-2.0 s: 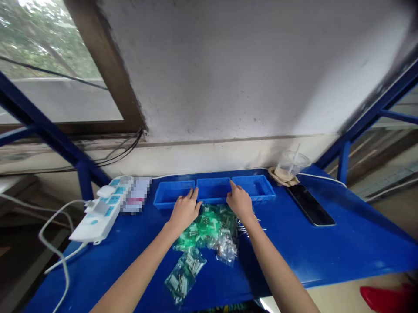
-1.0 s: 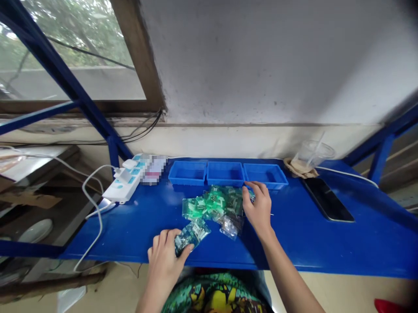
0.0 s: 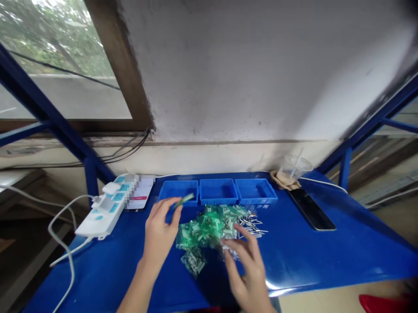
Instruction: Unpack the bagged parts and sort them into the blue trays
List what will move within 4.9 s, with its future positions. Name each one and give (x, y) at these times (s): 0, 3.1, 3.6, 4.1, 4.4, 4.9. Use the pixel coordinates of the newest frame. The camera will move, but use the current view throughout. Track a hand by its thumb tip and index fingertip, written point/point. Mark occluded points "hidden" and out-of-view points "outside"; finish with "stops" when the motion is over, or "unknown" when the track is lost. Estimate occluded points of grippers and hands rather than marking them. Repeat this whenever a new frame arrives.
green parts bag: (193, 261) (179, 248) (179, 248) (180, 247) (178, 248) (174, 247)
left hand: (184, 210)/(182, 200) (183, 250)/(178, 245) (184, 250)/(179, 245) (183, 249)/(177, 244) (181, 250)/(176, 243) (173, 250)/(170, 250)

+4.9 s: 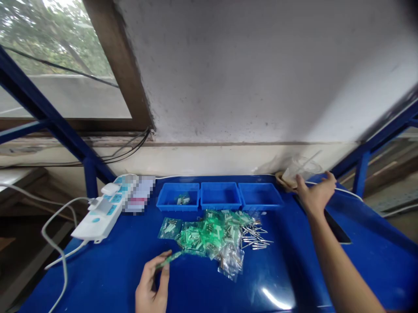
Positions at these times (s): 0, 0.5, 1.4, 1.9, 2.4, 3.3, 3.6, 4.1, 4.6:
green parts bag: (171, 258) (216, 256) (213, 255) (199, 253) (206, 258) (211, 187) (180, 199) stops
green parts bag: (170, 229) (170, 229) (170, 229) (170, 229) (170, 229) (168, 229) (167, 230) (194, 245) (177, 231)
left hand: (170, 263)/(166, 261) (206, 267)/(214, 276) (203, 270)/(213, 261) (199, 259)/(201, 250) (198, 263)/(206, 263) (172, 232)/(167, 224) (168, 228)/(164, 228) (197, 257)/(201, 248) (169, 242)/(172, 231)
right hand: (295, 179)/(320, 174) (225, 257)/(222, 256) (218, 256)/(213, 259) (215, 271)/(206, 255) (220, 273)/(210, 258) (218, 208)/(213, 193) (208, 225)/(205, 213) (214, 249)/(208, 245) (228, 277)/(217, 266)

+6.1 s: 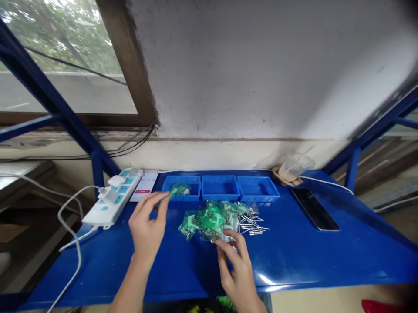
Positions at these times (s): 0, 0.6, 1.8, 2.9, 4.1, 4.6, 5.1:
green parts bag: (189, 223) (184, 219) (183, 190) hidden hidden hidden hidden
green parts bag: hidden hidden (182, 228) (211, 186) (184, 187) stops
clear bag of metal parts: hidden hidden hidden hidden hidden (201, 211) (204, 197)
clear bag of metal parts: (225, 237) (226, 239) (226, 252) stops
left hand: (172, 202)/(173, 196) (186, 221)/(185, 221) (183, 202)/(180, 192) (202, 180)/(210, 191) (201, 207)/(201, 209) (195, 211)/(197, 212) (204, 203)/(207, 204)
right hand: (223, 253)/(213, 240) (220, 256)/(215, 251) (237, 251)/(230, 245) (220, 189)/(215, 188) (203, 218)/(203, 204) (203, 216)/(201, 206) (210, 198)/(205, 199)

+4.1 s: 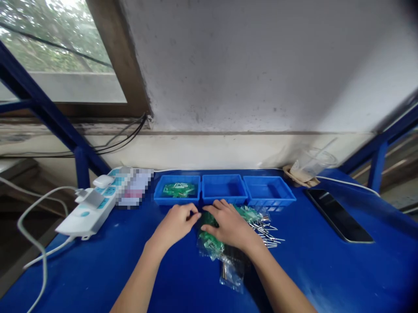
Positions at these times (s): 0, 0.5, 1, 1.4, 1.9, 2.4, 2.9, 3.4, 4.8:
clear bag of metal parts: hidden (200, 218) (204, 200) (201, 197) (233, 179) (221, 185) stops
green parts bag: hidden hidden hidden hidden (211, 229) (207, 209) (198, 206) (177, 190) hidden
left hand: (199, 213)/(199, 215) (192, 217)/(195, 218) (203, 208)/(207, 209) (195, 202)/(196, 199) (209, 220)/(205, 221) (197, 209)/(197, 211) (193, 202)/(200, 209) (177, 198)/(181, 190) (175, 199)/(186, 186)
right hand: (202, 228)/(202, 210) (202, 225)/(200, 212) (210, 202)/(204, 203) (209, 209)/(205, 199) (238, 188)/(237, 180) (215, 194)/(214, 207) (209, 210)/(204, 210) (213, 208)/(209, 204) (211, 209)/(207, 205)

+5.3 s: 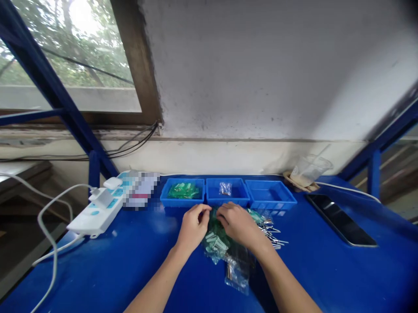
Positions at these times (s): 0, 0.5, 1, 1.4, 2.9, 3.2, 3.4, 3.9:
green parts bag: (214, 215) (209, 212) (213, 205) (186, 190) stops
left hand: (208, 211)/(214, 212) (205, 213)/(206, 205) (207, 205)/(212, 207) (183, 188)/(185, 186) unknown
right hand: (221, 216)/(218, 219) (212, 212)/(211, 216) (219, 208)/(210, 204) (217, 208)/(209, 200) (214, 218)/(213, 222) (214, 219)/(211, 218) stops

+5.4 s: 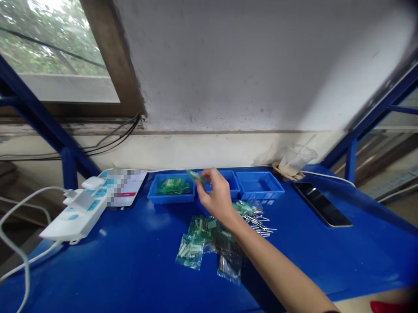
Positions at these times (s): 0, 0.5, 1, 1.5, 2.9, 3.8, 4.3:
green parts bag: (196, 177) (182, 183) (182, 183) (182, 183) hidden hidden hidden
green parts bag: (190, 252) (190, 252) (187, 245) (195, 211) (174, 184) stops
green parts bag: hidden hidden hidden hidden (202, 229) (202, 229) (199, 211)
right hand: (198, 182)/(198, 179) (201, 200)/(197, 200) (190, 256)/(178, 229) (206, 211)/(201, 215) (202, 207)/(196, 203) (206, 201)/(201, 200) (205, 200)/(202, 200)

